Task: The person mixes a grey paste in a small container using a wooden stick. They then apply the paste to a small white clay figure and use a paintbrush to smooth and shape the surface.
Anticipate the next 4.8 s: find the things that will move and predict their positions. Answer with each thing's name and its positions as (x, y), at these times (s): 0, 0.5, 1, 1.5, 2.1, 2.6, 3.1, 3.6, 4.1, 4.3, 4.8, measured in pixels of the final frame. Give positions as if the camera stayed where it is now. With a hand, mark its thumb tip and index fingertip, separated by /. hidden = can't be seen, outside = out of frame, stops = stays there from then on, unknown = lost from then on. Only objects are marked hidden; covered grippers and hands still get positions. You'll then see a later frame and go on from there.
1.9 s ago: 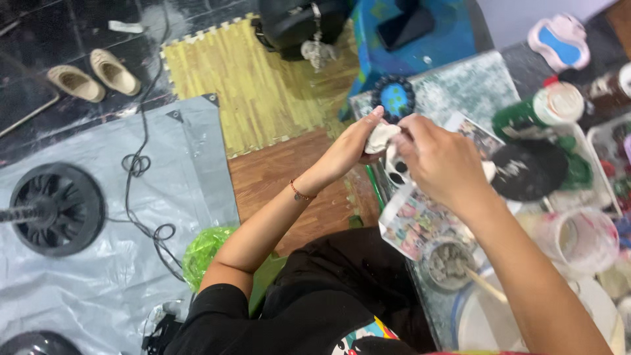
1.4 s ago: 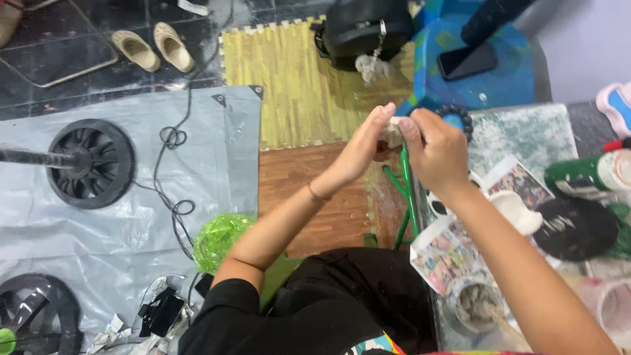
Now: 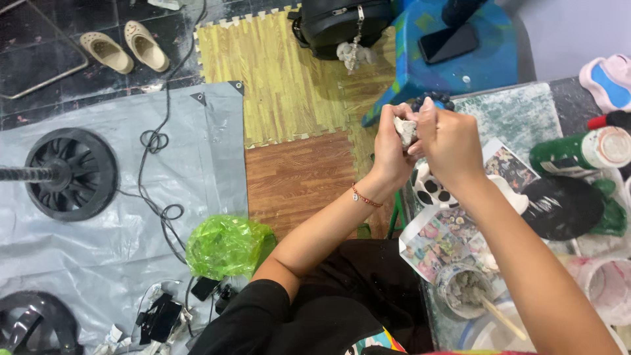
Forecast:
white clay lump: (405, 130) (491, 180) (521, 241) (548, 294) (536, 297) (533, 283) (529, 285) (534, 278) (540, 269) stops
left hand: (399, 103)/(409, 119) (484, 140)/(494, 165) (526, 239)/(532, 247) (530, 279)/(541, 282) (525, 283)/(532, 287) (522, 266)/(529, 270) (522, 271)/(531, 275) (516, 255)/(534, 249) (512, 312)/(510, 297) (516, 315)/(510, 305) (534, 315)/(521, 310)
right hand: (422, 99)/(421, 124) (513, 158)/(502, 169) (524, 268)/(546, 278) (488, 304)/(501, 302) (478, 296)/(500, 302) (497, 304)/(519, 311) (495, 299)/(508, 299) (491, 301)/(516, 292) (503, 309)/(505, 310) (513, 318)/(512, 314) (529, 321)/(517, 308)

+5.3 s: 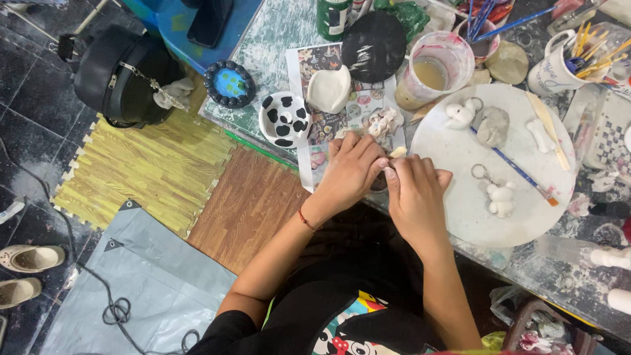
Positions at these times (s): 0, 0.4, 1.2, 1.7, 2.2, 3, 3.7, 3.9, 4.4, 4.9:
left hand: (385, 163)/(380, 160) (384, 166)/(381, 164) (384, 162)/(385, 164) (379, 161)/(370, 154) (364, 150)/(379, 142) (389, 174)/(388, 168) (384, 161)/(384, 166) (384, 159)/(385, 163) (386, 159)/(386, 164) (383, 159)/(380, 162)
right hand: (386, 172)/(389, 168) (378, 170)/(384, 172) (390, 168)/(381, 174) (379, 174)/(383, 160) (391, 176)/(400, 166) (398, 169)/(394, 176) (395, 162)/(383, 174) (394, 159)/(382, 172) (396, 155)/(381, 169) (386, 162)/(384, 163)

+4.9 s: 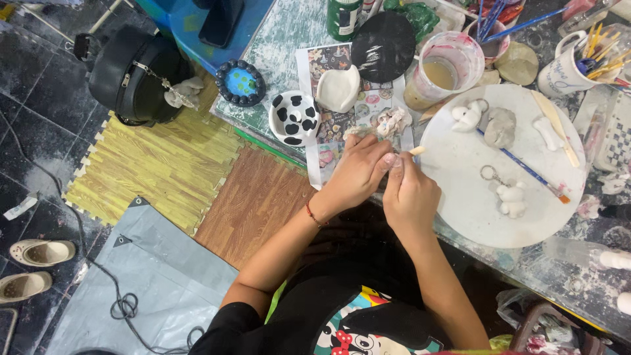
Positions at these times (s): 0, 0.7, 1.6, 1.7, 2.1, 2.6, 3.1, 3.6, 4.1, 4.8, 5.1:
left hand: (391, 157)/(388, 160) (390, 153)/(387, 166) (393, 156)/(395, 174) (397, 164)/(398, 172) (392, 156)/(394, 186) (400, 150)/(405, 153) (384, 170)/(382, 163) (396, 171)/(389, 170) (396, 180)/(392, 175) (391, 163)/(385, 170) (392, 164)/(391, 161)
right hand: (394, 160)/(393, 161) (391, 159)/(386, 169) (402, 157)/(397, 164) (406, 155)/(398, 166) (399, 161)/(396, 168) (398, 154)/(404, 159) (410, 165)/(407, 163) (403, 174)/(403, 172) (405, 174)/(396, 174) (403, 157)/(393, 168) (400, 163)/(404, 164)

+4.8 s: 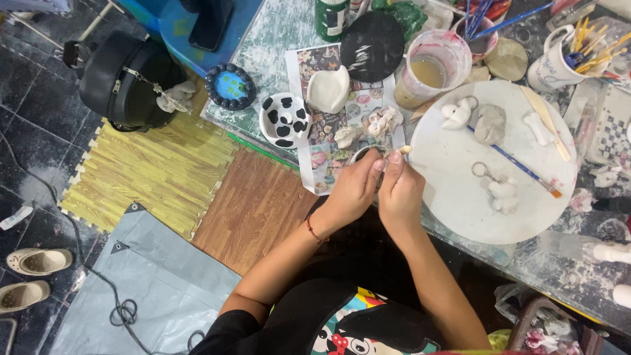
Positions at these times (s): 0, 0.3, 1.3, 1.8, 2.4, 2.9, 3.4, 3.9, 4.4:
small container of grey paste: (368, 159) (368, 159) (368, 159) (368, 159) (374, 165) (346, 124) (349, 119) (354, 127) (354, 130)
wooden mixing stick: (403, 150) (403, 150) (403, 150) (403, 150) (403, 150) (381, 133) (382, 154) (366, 146) (367, 142)
left hand: (382, 161)/(377, 168) (383, 163)/(382, 159) (387, 170)/(376, 169) (388, 168)/(381, 168) (366, 150)/(386, 141) (382, 198)/(362, 127) (376, 197)/(363, 136) (376, 203)/(367, 139) (374, 202)/(367, 149)
right hand: (393, 155)/(385, 166) (392, 161)/(395, 162) (396, 165)/(380, 174) (392, 162)/(381, 172) (377, 175)/(384, 156) (391, 166)/(396, 165) (404, 201)/(409, 195) (382, 206)/(384, 187) (390, 202)/(389, 185)

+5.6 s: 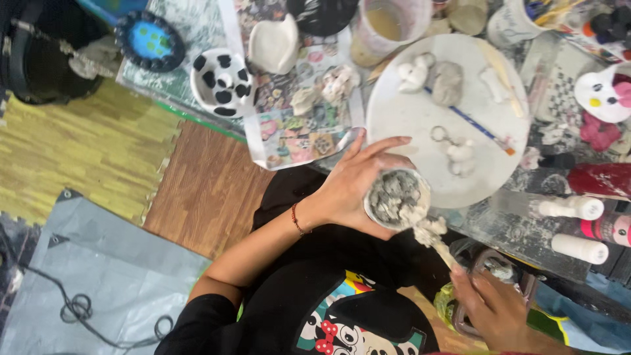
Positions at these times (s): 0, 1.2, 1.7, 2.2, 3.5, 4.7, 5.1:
small container of grey paste: (397, 197) (441, 185) (441, 184) (439, 183) (442, 182) (460, 190) (460, 190)
wooden mixing stick: (446, 254) (476, 225) (478, 216) (466, 215) (470, 230) (494, 221) (488, 206)
left hand: (397, 234)/(405, 167) (434, 218)/(440, 152) (433, 216)/(437, 151) (433, 214)/(437, 152) (432, 214)/(436, 150) (445, 226)/(443, 148) (453, 228)/(482, 196)
right hand: (458, 285)/(458, 271) (490, 247)/(492, 237) (488, 231)/(501, 229) (476, 231)/(481, 230) (464, 236)/(469, 235) (486, 238)/(504, 231) (502, 226)/(504, 216)

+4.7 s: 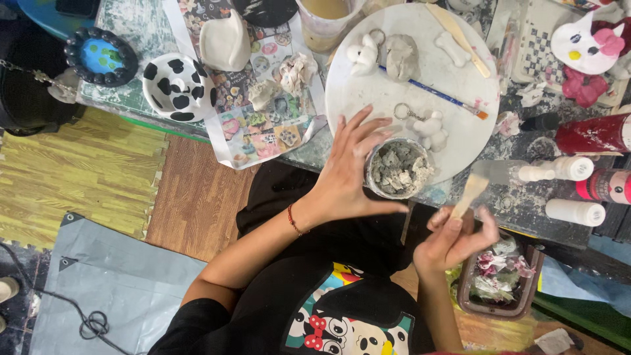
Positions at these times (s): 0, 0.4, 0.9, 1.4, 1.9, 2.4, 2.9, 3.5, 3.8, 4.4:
wooden mixing stick: (466, 199) (449, 185) (450, 175) (447, 175) (447, 181) (446, 190) (446, 193) (444, 193) (445, 194) (450, 200)
left hand: (408, 211)/(389, 131) (408, 212)/(431, 175) (384, 223)/(443, 191) (381, 217)/(435, 190) (376, 211)/(435, 183) (376, 209)/(432, 186) (378, 210)/(436, 188) (379, 211)/(437, 184) (378, 215)/(440, 180) (384, 221)/(440, 176)
right hand: (460, 218)/(477, 209) (464, 204)/(467, 193) (450, 201)/(466, 196) (449, 202)/(464, 199) (447, 203)/(463, 207) (443, 206)/(459, 211) (442, 207)/(457, 215) (441, 211)/(454, 218) (442, 211)/(456, 217) (451, 218)/(467, 226)

